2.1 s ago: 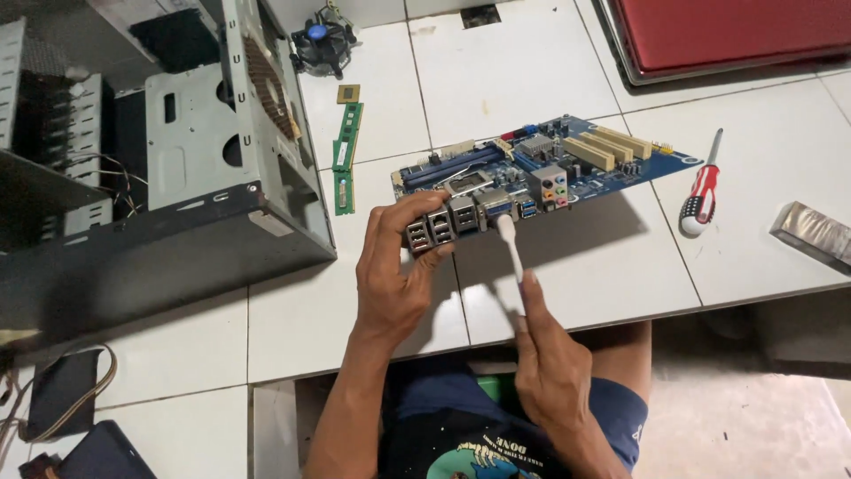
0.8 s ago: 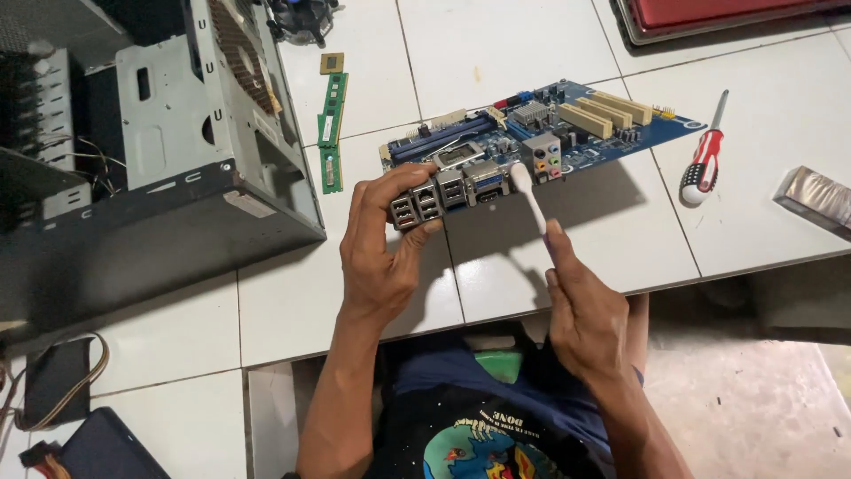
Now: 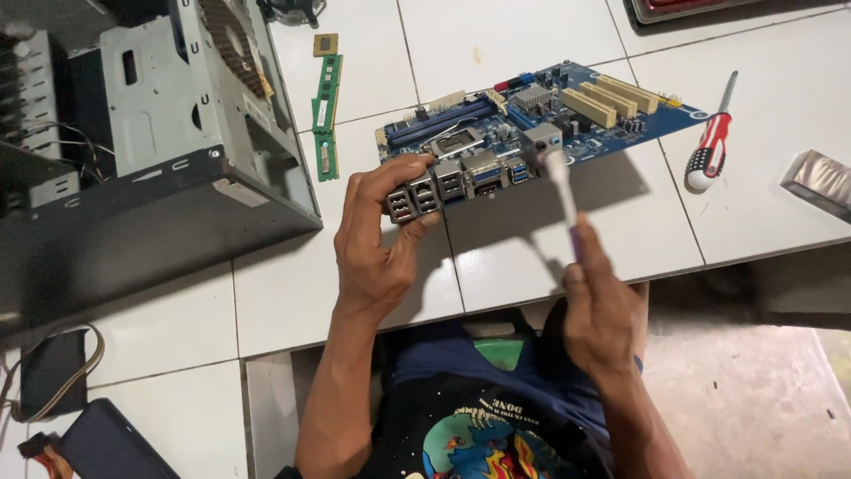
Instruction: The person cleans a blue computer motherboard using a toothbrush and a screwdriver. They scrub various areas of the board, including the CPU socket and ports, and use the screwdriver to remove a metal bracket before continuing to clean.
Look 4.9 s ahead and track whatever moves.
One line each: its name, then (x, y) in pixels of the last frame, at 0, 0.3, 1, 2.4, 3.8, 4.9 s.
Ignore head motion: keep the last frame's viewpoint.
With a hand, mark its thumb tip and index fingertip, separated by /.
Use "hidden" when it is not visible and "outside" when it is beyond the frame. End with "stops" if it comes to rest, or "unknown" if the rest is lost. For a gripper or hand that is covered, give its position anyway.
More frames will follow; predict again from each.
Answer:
blue motherboard: (524, 133) (569, 170) (512, 179) (505, 171) stops
white and purple toothbrush: (573, 226) (661, 240) (639, 161) (562, 260) (540, 302) hidden
metal CPU socket bracket: (456, 141) (456, 141) (456, 141) (456, 141) (504, 218) (516, 222)
left hand: (437, 212)/(418, 166) (543, 280)/(555, 267) (510, 277)/(480, 213) (513, 282)/(497, 222) (512, 272)/(506, 236) (528, 287)/(527, 260)
right hand: (575, 266)/(582, 221) (646, 268)/(638, 236) (607, 196)/(607, 177) (597, 305)/(570, 262) (544, 284)/(547, 274) (701, 184)/(718, 150)

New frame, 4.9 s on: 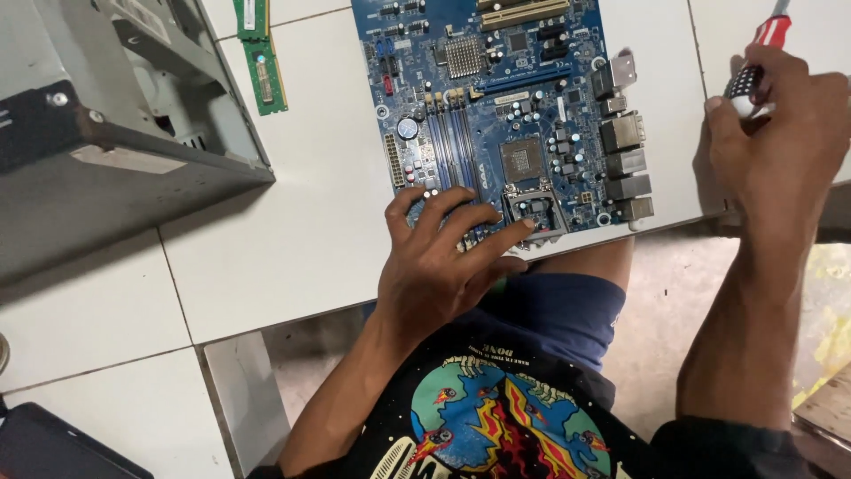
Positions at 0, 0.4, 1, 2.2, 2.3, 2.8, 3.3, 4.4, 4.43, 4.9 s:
stars-and-stripes screwdriver: (769, 43) (690, 161) (605, 168) (539, 160) (537, 172) (531, 185) (532, 171) hidden hidden (825, 32)
metal CPU socket bracket: (536, 214) (527, 216) (524, 217) (537, 221) (536, 219) (528, 221) (521, 213) (511, 230) (509, 237) (532, 241)
left hand: (523, 258)/(523, 226) (517, 255)/(520, 230) (519, 255)/(520, 229) (519, 249)/(520, 226) (519, 249)/(520, 227) (513, 231)/(515, 222) (506, 241)/(517, 220) (522, 236)/(520, 224) (522, 236)/(520, 224) (525, 244)/(525, 230)
right hand: (726, 101)/(757, 53) (743, 147)/(731, 126) (640, 162)/(667, 110) (541, 189)/(502, 97) (550, 189)/(498, 108) (551, 201)/(529, 152) (537, 176)/(570, 156) (520, 168)/(587, 149) (517, 166)/(586, 151) (807, 49)/(819, 69)

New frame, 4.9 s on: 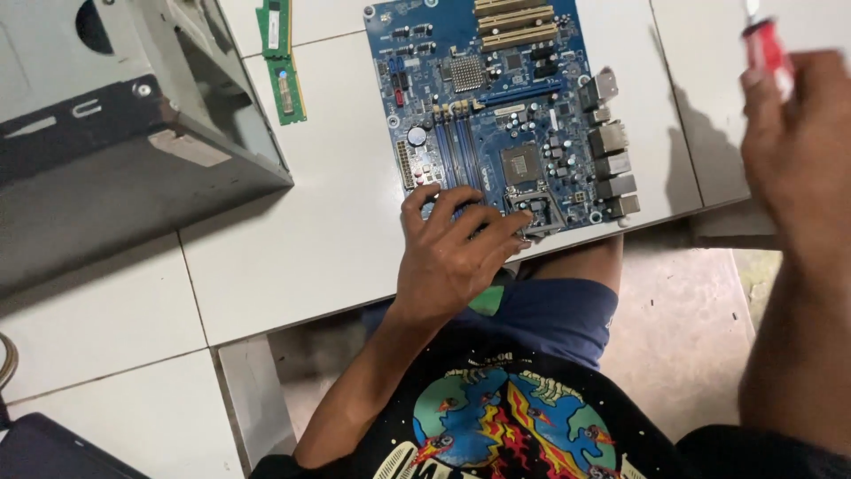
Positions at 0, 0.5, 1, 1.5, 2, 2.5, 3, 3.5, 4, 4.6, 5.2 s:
white and purple toothbrush: hidden hidden hidden (687, 114) (591, 180) (558, 193) (584, 211) (586, 218) (572, 209) (577, 173) (589, 140)
stars-and-stripes screwdriver: (766, 53) (690, 115) stops
right hand: (753, 67)/(765, 85) (643, 193)/(644, 172) (668, 214)/(653, 178) (698, 182)/(688, 140) (616, 222)/(593, 189) (587, 231)/(575, 191) (626, 234)/(598, 196) (611, 249)/(591, 210) (583, 258)/(573, 209) (641, 179)/(594, 158) (627, 151)/(596, 135)

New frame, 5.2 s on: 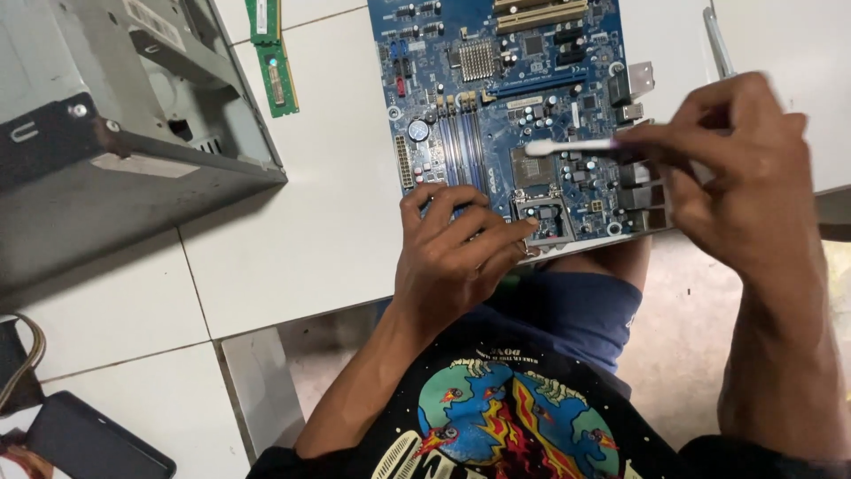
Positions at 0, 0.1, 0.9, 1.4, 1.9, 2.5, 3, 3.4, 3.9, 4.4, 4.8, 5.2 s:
white and purple toothbrush: (616, 144) (608, 156) (632, 130) (613, 103) (630, 170) (610, 258) (603, 227) (590, 215) (588, 250) (605, 292) (603, 254) (626, 218)
metal CPU socket bracket: (545, 222) (548, 224) (545, 221) (545, 225) (544, 224) (546, 224) (544, 222) (546, 222) (544, 223) (541, 211) (536, 168) (532, 159)
left hand: (526, 240)/(530, 232) (526, 241)/(531, 230) (526, 236)/(531, 231) (527, 240)/(532, 233) (524, 240)/(528, 229) (523, 238)/(527, 231) (523, 233)/(529, 228) (523, 231)/(529, 229) (525, 236)/(526, 227) (529, 218)/(524, 208) (525, 170)/(511, 156) (521, 166)/(506, 152)
right hand: (660, 158)/(624, 138) (664, 157)/(616, 134) (679, 141)/(651, 116) (646, 127)/(611, 93) (644, 211)/(640, 173) (606, 290)/(614, 251) (601, 254)/(609, 233) (592, 249)/(599, 225) (593, 272)/(592, 244) (615, 324)/(615, 297) (648, 278)/(620, 254) (671, 254)/(634, 220)

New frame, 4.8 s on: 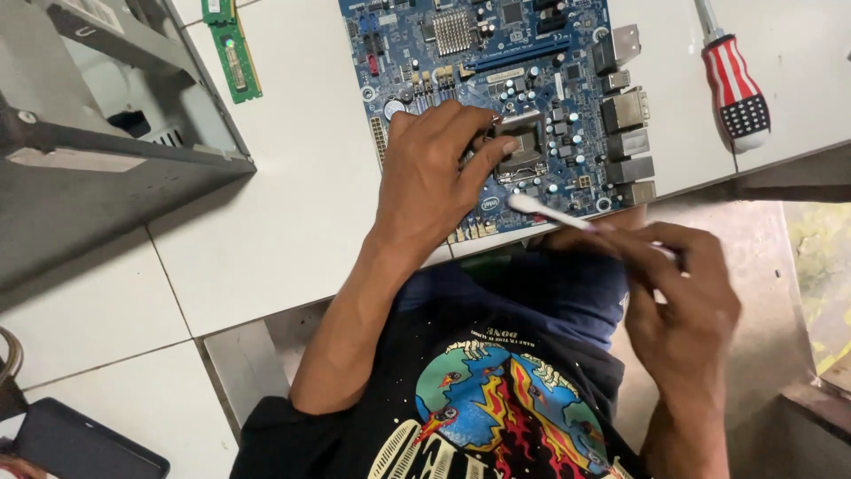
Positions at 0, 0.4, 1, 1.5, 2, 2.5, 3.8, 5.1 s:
white and purple toothbrush: (594, 229) (617, 190) (578, 200) (609, 191) (621, 166) (495, 166) (509, 105) (531, 110)
left hand: (510, 144)/(494, 130) (505, 140)/(489, 126) (506, 140)/(497, 110) (501, 130)/(506, 105) (500, 145)/(510, 127) (493, 132)/(501, 109) (491, 139)/(490, 106) (489, 144)/(492, 115)
right hand: (641, 251)/(612, 228) (664, 225)/(625, 192) (613, 211)/(599, 193) (665, 211)/(621, 178) (669, 179)/(652, 156) (562, 136)/(515, 97) (550, 114)/(521, 86) (578, 115)/(532, 96)

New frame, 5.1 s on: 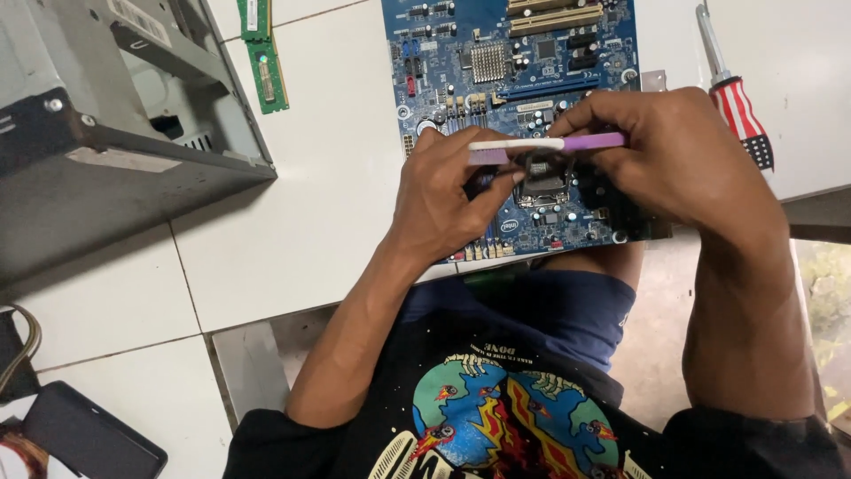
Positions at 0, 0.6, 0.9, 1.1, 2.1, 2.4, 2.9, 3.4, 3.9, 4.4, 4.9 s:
white and purple toothbrush: (558, 144) (552, 200) (557, 196) (562, 190) (546, 180) (558, 183) (553, 200) (566, 232) (533, 141) (569, 242) (534, 142)
metal CPU socket bracket: (543, 165) (539, 170) (538, 170) (541, 163) (541, 164) (546, 166) (545, 174) (548, 210) (548, 162) (547, 218) (548, 163)
left hand: (516, 173)/(522, 147) (519, 167)/(520, 150) (516, 167)/(520, 150) (515, 168)/(519, 155) (515, 167)/(518, 155) (511, 178)/(518, 157) (518, 183)/(515, 174) (511, 174)/(512, 177) (519, 193)/(520, 199) (517, 177)/(516, 182) (523, 193)/(523, 199)
right hand: (604, 153)/(561, 131) (572, 171)/(559, 162) (564, 169)/(555, 160) (570, 166)/(562, 156) (573, 163)/(559, 154) (590, 171)/(562, 153) (565, 168)/(562, 154) (578, 212)/(564, 201) (583, 158)/(557, 129) (578, 223)/(567, 206) (574, 155)/(559, 128)

